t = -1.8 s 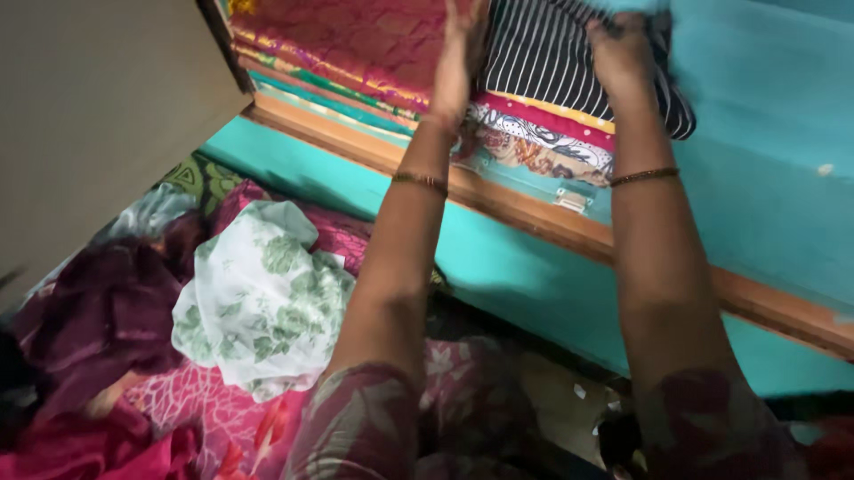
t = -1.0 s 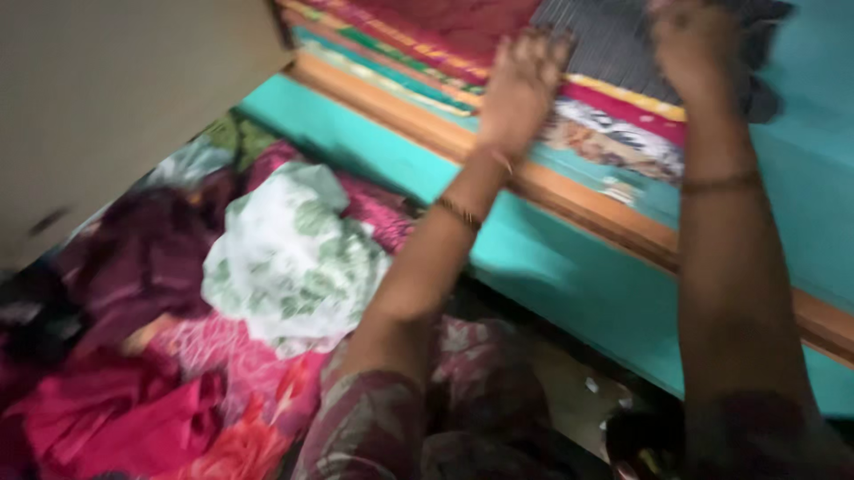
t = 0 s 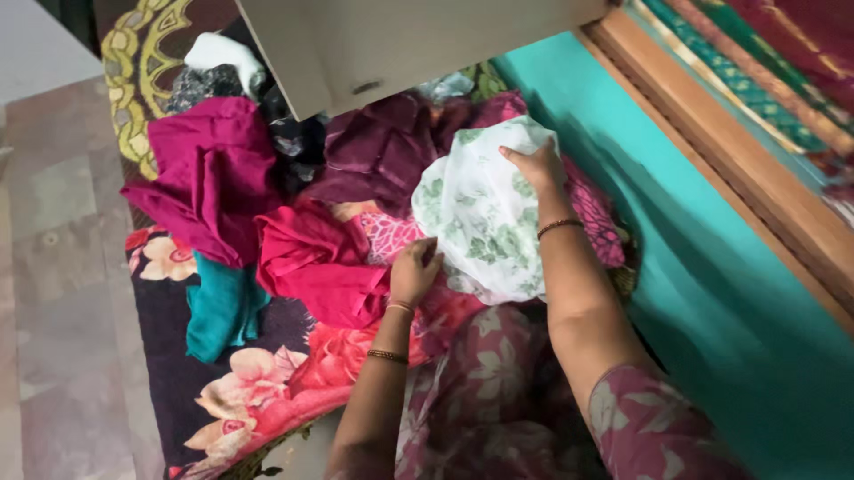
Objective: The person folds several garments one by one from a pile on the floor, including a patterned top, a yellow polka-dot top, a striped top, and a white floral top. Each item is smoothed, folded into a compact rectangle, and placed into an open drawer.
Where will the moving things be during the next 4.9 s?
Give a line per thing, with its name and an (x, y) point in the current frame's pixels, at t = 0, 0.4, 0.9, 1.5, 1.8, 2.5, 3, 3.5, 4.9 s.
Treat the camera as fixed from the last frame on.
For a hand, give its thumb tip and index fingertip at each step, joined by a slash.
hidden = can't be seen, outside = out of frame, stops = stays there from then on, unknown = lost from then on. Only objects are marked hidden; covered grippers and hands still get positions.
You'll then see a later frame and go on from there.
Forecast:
white top with green floral print: (487, 211) (484, 218) (475, 218) (377, 229) (373, 233) (372, 244) (368, 256) (370, 258) (309, 315)
left hand: (440, 255)/(433, 241) (422, 248)/(426, 239) (406, 248)/(411, 237) (315, 269)/(330, 260) (340, 274)/(331, 265) (258, 306)/(271, 298) (354, 348)/(321, 288) (328, 314)/(318, 300) (118, 419)/(132, 401)
right hand: (502, 153)/(547, 141) (494, 182)/(514, 163) (490, 158)/(507, 142) (399, 294)/(392, 276) (377, 290)/(395, 271) (332, 339)/(320, 329) (387, 290)/(390, 302) (359, 267)/(374, 255) (351, 256)/(328, 241)

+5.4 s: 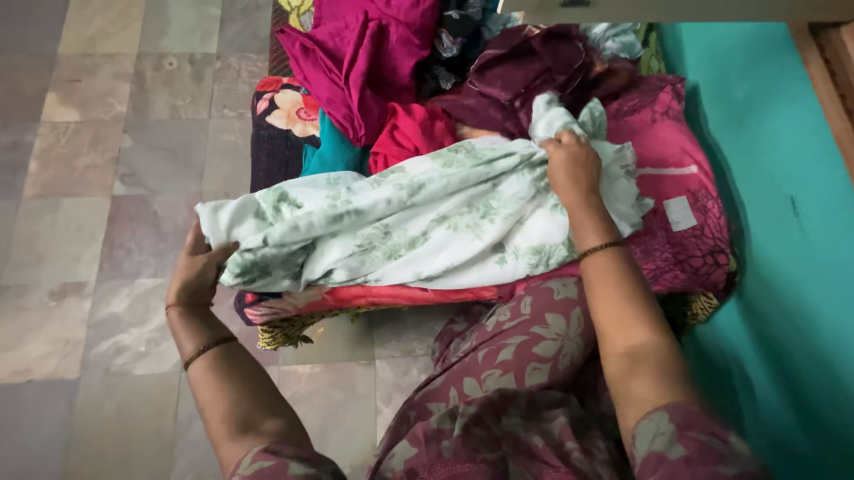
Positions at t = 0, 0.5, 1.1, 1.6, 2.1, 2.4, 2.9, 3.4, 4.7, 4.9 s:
white top with green floral print: (427, 213) (442, 215) (434, 206) (439, 208) (431, 209) (438, 208) (449, 208) (358, 212) (343, 218) (341, 218)
left hand: (235, 245)/(213, 210) (221, 243)/(227, 214) (238, 259)/(247, 242) (236, 271)/(238, 249) (219, 268)/(239, 259) (232, 248)/(240, 266) (256, 214)/(232, 207) (104, 202)/(72, 187) (97, 213)/(98, 196) (88, 214)/(96, 192)
right hand: (554, 151)/(542, 143) (390, 219)/(391, 196) (343, 217)/(339, 205) (333, 215)/(332, 199) (294, 304)/(257, 249) (279, 240)/(264, 230) (274, 185)/(268, 150) (493, 163)/(483, 156) (537, 220)/(594, 191) (531, 224)/(587, 199)

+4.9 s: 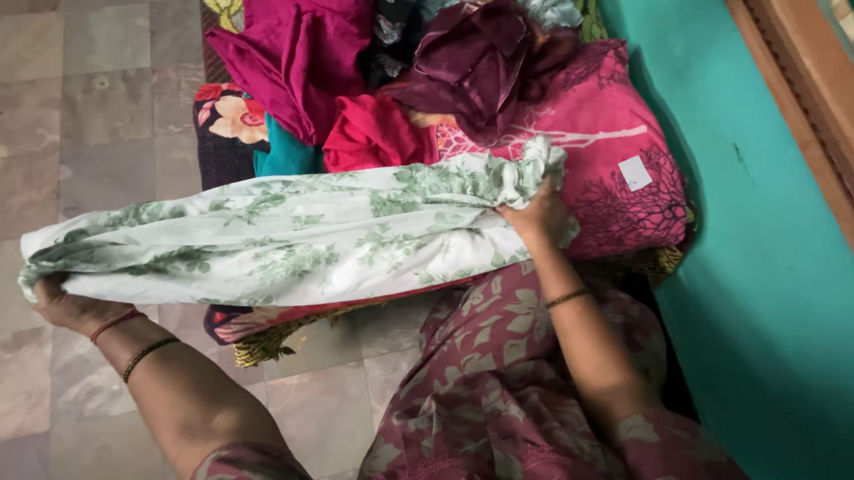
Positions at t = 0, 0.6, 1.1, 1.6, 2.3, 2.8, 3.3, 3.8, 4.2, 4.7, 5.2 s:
white top with green floral print: (307, 233) (297, 230) (442, 136) (449, 182) (445, 181) (445, 179) (424, 182) (434, 192) (433, 198) (423, 196) (420, 195)
left hand: (41, 268)/(46, 245) (31, 263)/(47, 239) (177, 166)/(155, 164) (245, 208)/(218, 196) (243, 210)/(219, 192) (246, 205)/(227, 189) (218, 217)/(203, 192) (241, 226)/(222, 220) (239, 224)/(234, 219) (204, 202)/(203, 188) (199, 204)/(203, 182)
right hand: (501, 211)/(551, 178) (510, 193)/(508, 180) (686, 120)/(689, 105) (617, 164)/(628, 139) (513, 131)/(514, 128) (545, 161)/(546, 154) (429, 187)/(432, 169) (443, 122)/(445, 119) (460, 178)/(461, 172) (433, 218)/(437, 188) (401, 214)/(419, 181)

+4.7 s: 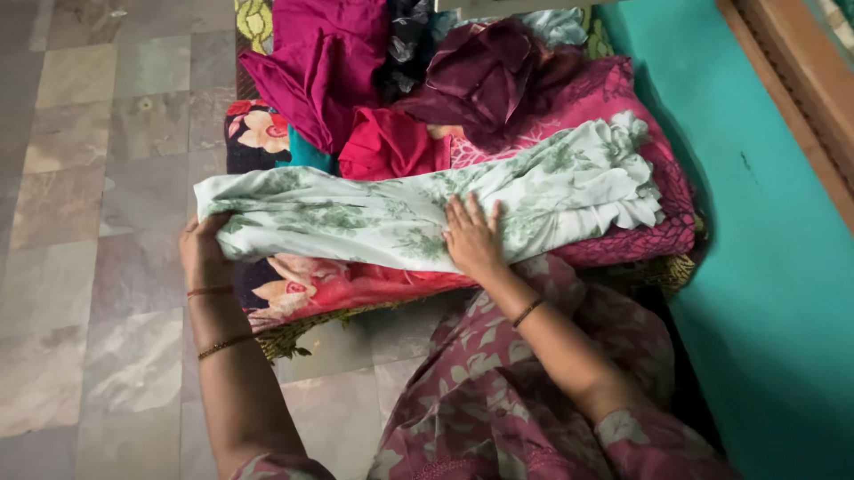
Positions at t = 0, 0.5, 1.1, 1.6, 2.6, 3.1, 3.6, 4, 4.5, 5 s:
white top with green floral print: (434, 211) (433, 210) (543, 185) (551, 191) (561, 182) (578, 188) (597, 180) (612, 182) (618, 182) (601, 204)
left hand: (224, 214)/(224, 200) (223, 213)/(227, 193) (553, 121)/(538, 103) (645, 144)/(626, 125) (445, 228)/(452, 233) (495, 145)/(502, 149) (548, 142)/(554, 159) (591, 150)/(570, 136) (594, 160)/(552, 162) (568, 191)/(534, 197)
right hand: (443, 232)/(447, 203) (412, 228)/(430, 196) (430, 256)/(437, 226) (484, 272)/(490, 252) (482, 246)/(488, 217) (534, 259)/(526, 239) (652, 177)/(643, 176) (676, 178)/(678, 181) (648, 193)/(624, 204) (615, 218)/(613, 213)

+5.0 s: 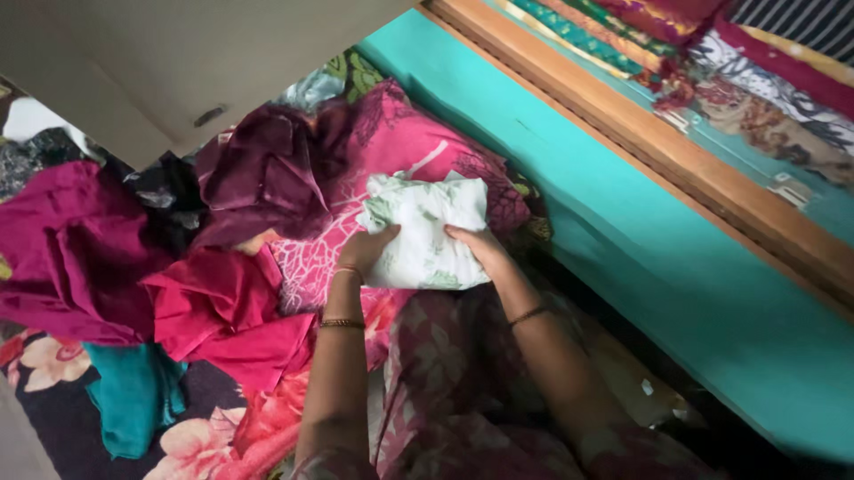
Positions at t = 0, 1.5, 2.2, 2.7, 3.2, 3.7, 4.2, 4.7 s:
white top with green floral print: (424, 231) outside outside outside outside hidden hidden hidden
black garment with grey floral print: (167, 197) (167, 197) (167, 197) (167, 197) (167, 197) (167, 197) (167, 197) (152, 149)
left hand: (396, 229)/(376, 245) outside outside outside (669, 138)/(672, 106) (348, 229)/(343, 217) (216, 233)/(197, 214) (144, 172)/(139, 171)
right hand: (448, 231)/(448, 223) outside outside outside unknown

